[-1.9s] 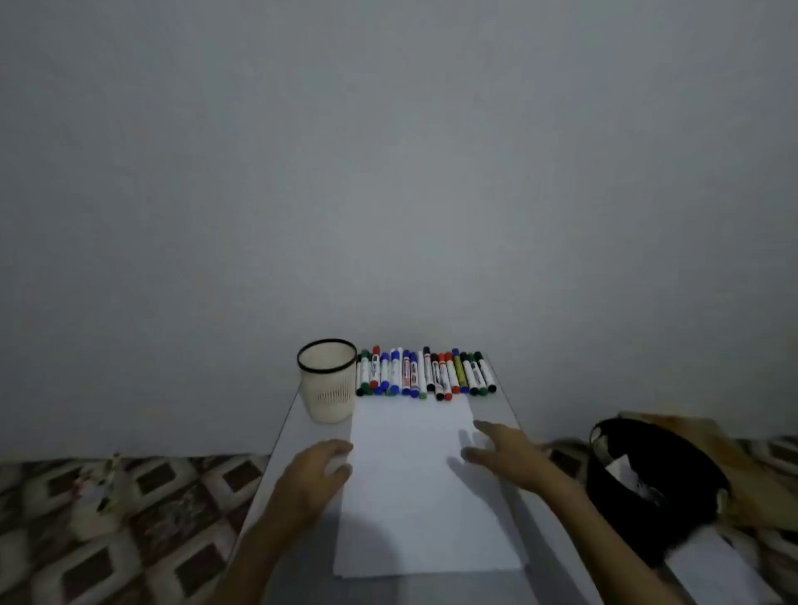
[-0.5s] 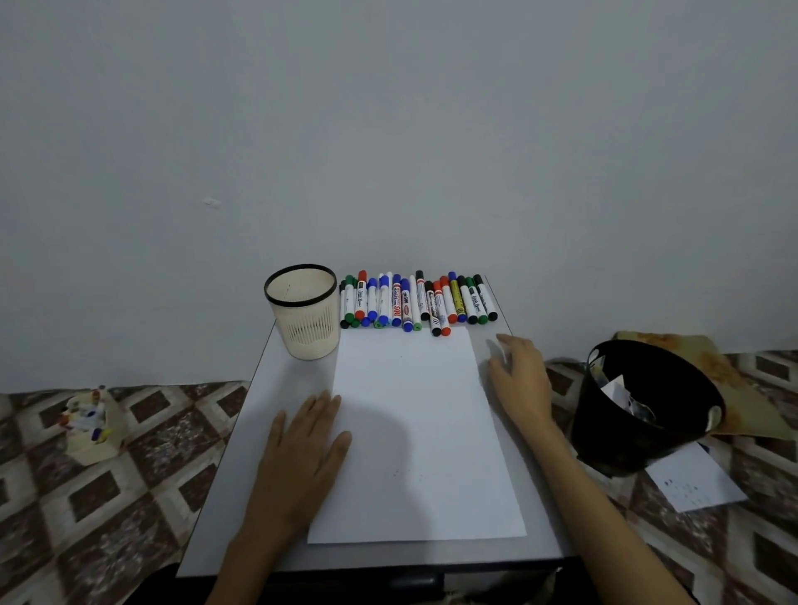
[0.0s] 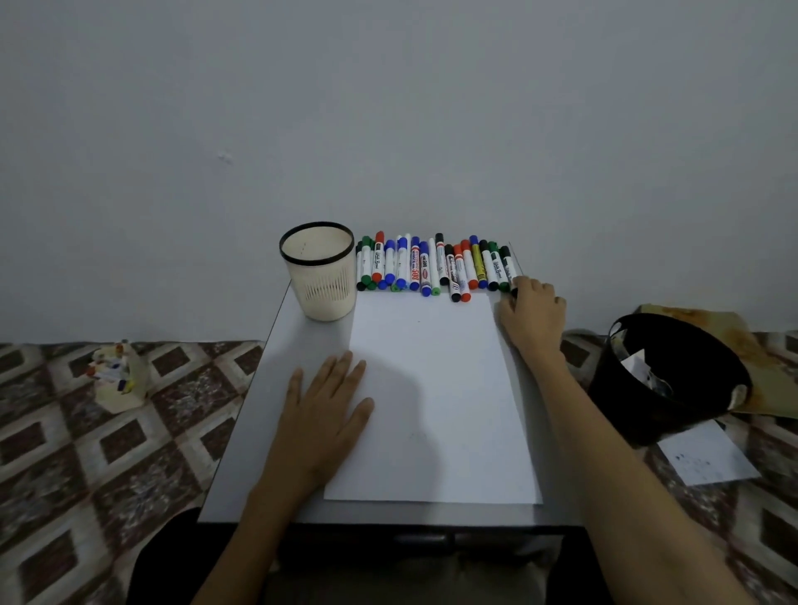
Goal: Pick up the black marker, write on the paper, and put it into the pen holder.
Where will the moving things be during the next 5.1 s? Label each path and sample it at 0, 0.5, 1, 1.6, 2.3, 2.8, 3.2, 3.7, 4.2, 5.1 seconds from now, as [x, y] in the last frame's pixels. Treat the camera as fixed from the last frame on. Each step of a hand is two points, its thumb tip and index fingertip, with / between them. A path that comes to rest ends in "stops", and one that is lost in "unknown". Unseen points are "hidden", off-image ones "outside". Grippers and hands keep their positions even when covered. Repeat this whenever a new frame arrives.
black whiteboard marker: [511, 268] [538, 295] [452, 374] [455, 375] [430, 396] [415, 397] [411, 395] [406, 397] [438, 370] [513, 361]
left hand: [366, 398]/[359, 354] [368, 402]/[360, 356] [437, 384]/[445, 391] [440, 402]/[455, 407] [401, 404]/[404, 371] [397, 404]/[395, 376] [394, 401]/[391, 372] [393, 406]/[391, 379] [359, 398]/[367, 390] [352, 402]/[352, 403]
right hand: [510, 291]/[517, 281] [544, 295]/[553, 285] [469, 350]/[458, 344] [451, 370]/[430, 369] [438, 398]/[427, 367] [437, 400]/[424, 373] [435, 403]/[423, 379] [427, 402]/[420, 380] [449, 369]/[450, 352] [491, 349]/[487, 340]

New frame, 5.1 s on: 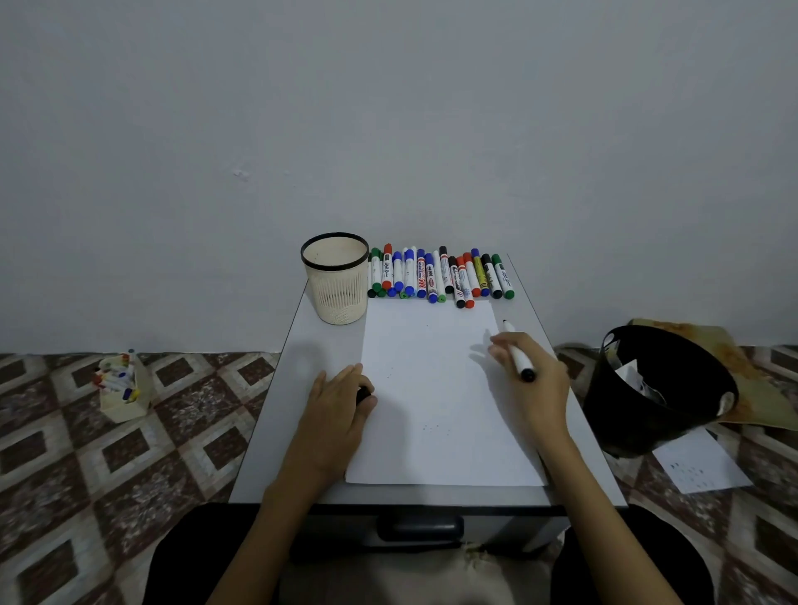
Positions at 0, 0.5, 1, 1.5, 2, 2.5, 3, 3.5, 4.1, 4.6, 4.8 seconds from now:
black whiteboard marker: [519, 354] [515, 380] [510, 314] [436, 300] [405, 283] [411, 284] [407, 283] [403, 286] [408, 283] stops
white sheet of paper: [436, 384] [442, 403] stops
left hand: [371, 395]/[369, 397] [365, 391]/[362, 396] [372, 371]/[372, 365] [384, 381]/[376, 353] [388, 382]/[379, 354] [395, 390]/[384, 357] [390, 385]/[384, 359] stops
right hand: [497, 346]/[494, 337] [486, 381]/[499, 369] [484, 312]/[487, 291] [400, 302]/[410, 298] [378, 299]/[389, 293] [381, 297]/[389, 292] [375, 301]/[386, 296] [375, 303]/[384, 297] [378, 302]/[386, 297] [381, 301]/[390, 295] [384, 301]/[392, 293]

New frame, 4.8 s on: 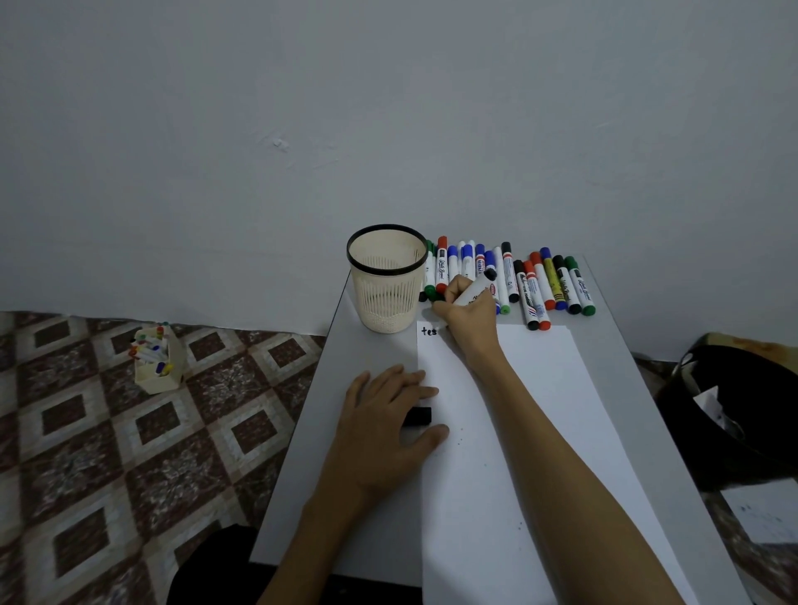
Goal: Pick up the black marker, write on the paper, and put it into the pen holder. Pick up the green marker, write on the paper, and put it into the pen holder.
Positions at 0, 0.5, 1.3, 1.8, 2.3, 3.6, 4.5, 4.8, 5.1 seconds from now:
black whiteboard marker: [474, 291] [472, 290] [499, 333] [473, 381] [439, 394] [426, 205] [376, 254] stops
left hand: [444, 424]/[438, 383] [444, 423]/[436, 384] [418, 402]/[428, 378] [424, 409]/[428, 385] [400, 402]/[402, 381] [428, 415]/[434, 370] [432, 427]/[427, 388] stops
right hand: [437, 309]/[449, 302] [439, 308]/[448, 302] [491, 305]/[498, 321] [460, 354]/[476, 372] [437, 401]/[428, 388] [419, 201]/[433, 196] [502, 263]/[502, 255] [588, 314]/[599, 300] [591, 318]/[597, 308]

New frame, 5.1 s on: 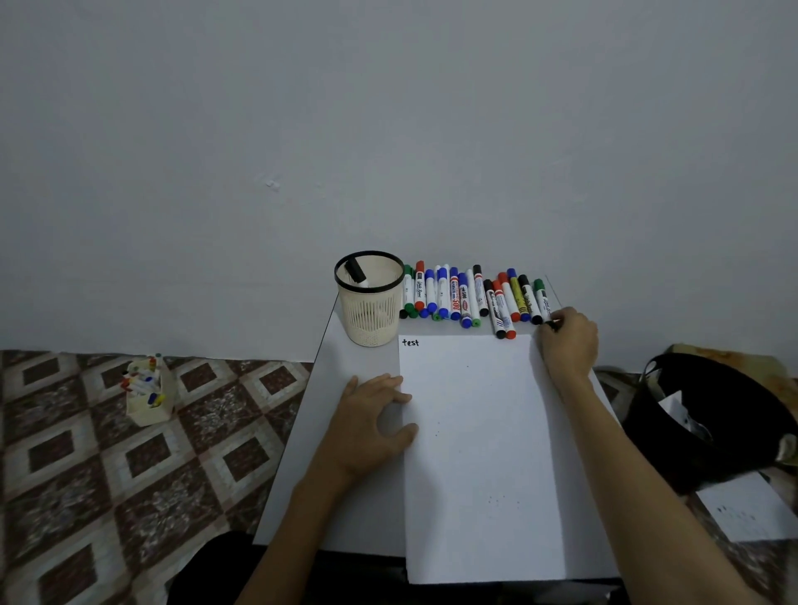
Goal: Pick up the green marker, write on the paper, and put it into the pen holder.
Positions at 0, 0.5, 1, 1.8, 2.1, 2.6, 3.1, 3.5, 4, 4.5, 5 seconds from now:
green whiteboard marker: [544, 302] [534, 288] [415, 365] [411, 361] [408, 348] [457, 323] [437, 308] stops
left hand: [415, 423]/[408, 393] [416, 406]/[403, 366] [395, 386]/[402, 382] [393, 385]/[402, 382] [389, 379]/[397, 369] [409, 410]/[408, 391] stops
right hand: [550, 326]/[556, 318] [567, 276]/[568, 273] [398, 364]/[397, 365] [397, 353]/[393, 366] [394, 348]/[391, 355] [429, 319]/[432, 315] [402, 333]/[416, 323] [401, 333]/[413, 325] [401, 333]/[411, 327] [408, 330]/[417, 324] [410, 328]/[419, 319]

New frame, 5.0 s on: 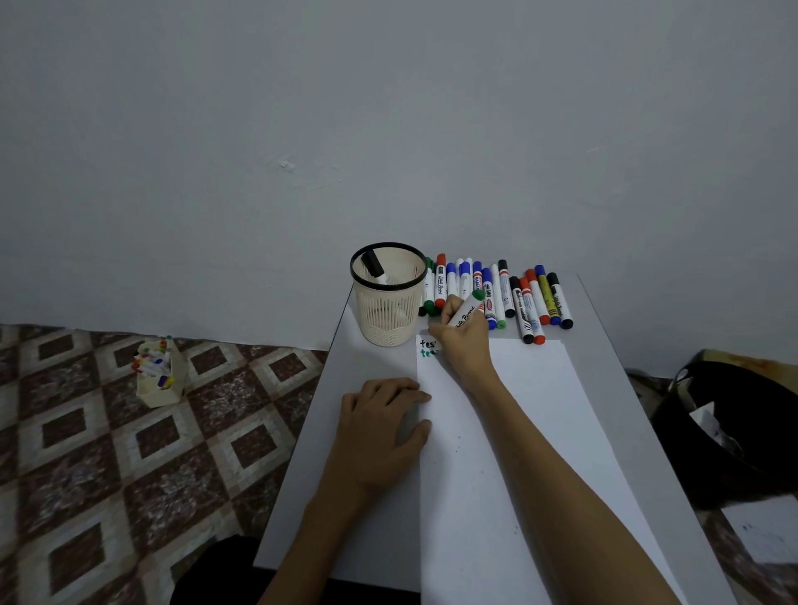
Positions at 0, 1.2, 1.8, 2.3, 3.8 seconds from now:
green whiteboard marker: [464, 313] [493, 310] [467, 370] [429, 402] [395, 255]
left hand: [427, 419]/[427, 395] [402, 423]/[403, 386] [402, 404]/[407, 380] [397, 404]/[397, 384] [420, 411]/[421, 368]
right hand: [430, 328]/[441, 319] [447, 296]/[466, 306] [458, 338]/[466, 351] [437, 403]/[432, 386] [392, 238]/[402, 234]

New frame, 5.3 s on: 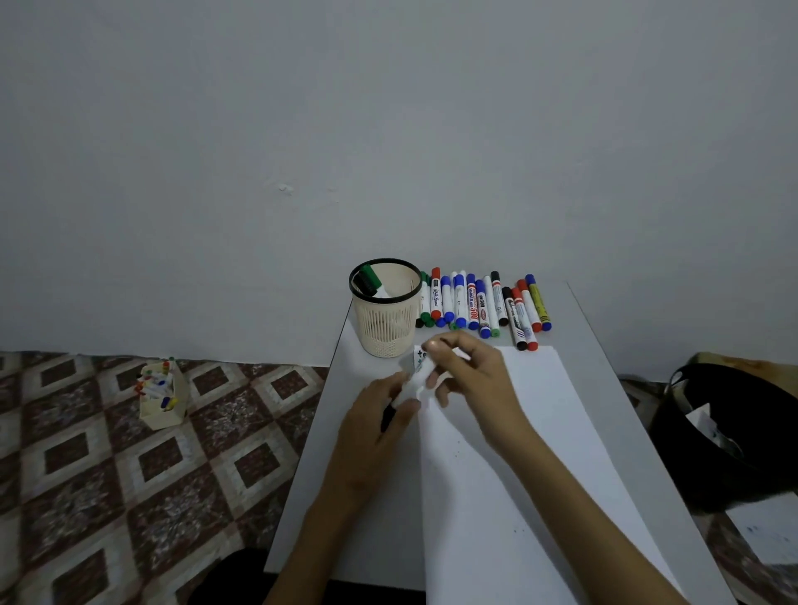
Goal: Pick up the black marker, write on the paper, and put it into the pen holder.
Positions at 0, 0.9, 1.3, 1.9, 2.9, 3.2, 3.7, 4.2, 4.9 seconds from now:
black whiteboard marker: [415, 380] [421, 360] [485, 334] [460, 334] [458, 333] [459, 332] [463, 333] [468, 335] [473, 332]
left hand: [416, 398]/[414, 376] [406, 392]/[412, 377] [421, 419]/[416, 404] [421, 419]/[418, 401] stops
right hand: [433, 345]/[424, 348] [408, 368]/[404, 364] [445, 332]/[449, 328] [422, 353]/[435, 346] [422, 351]/[434, 345] [423, 351]/[437, 344] [427, 348]/[441, 341] [432, 351]/[443, 347] [434, 346]/[448, 343]

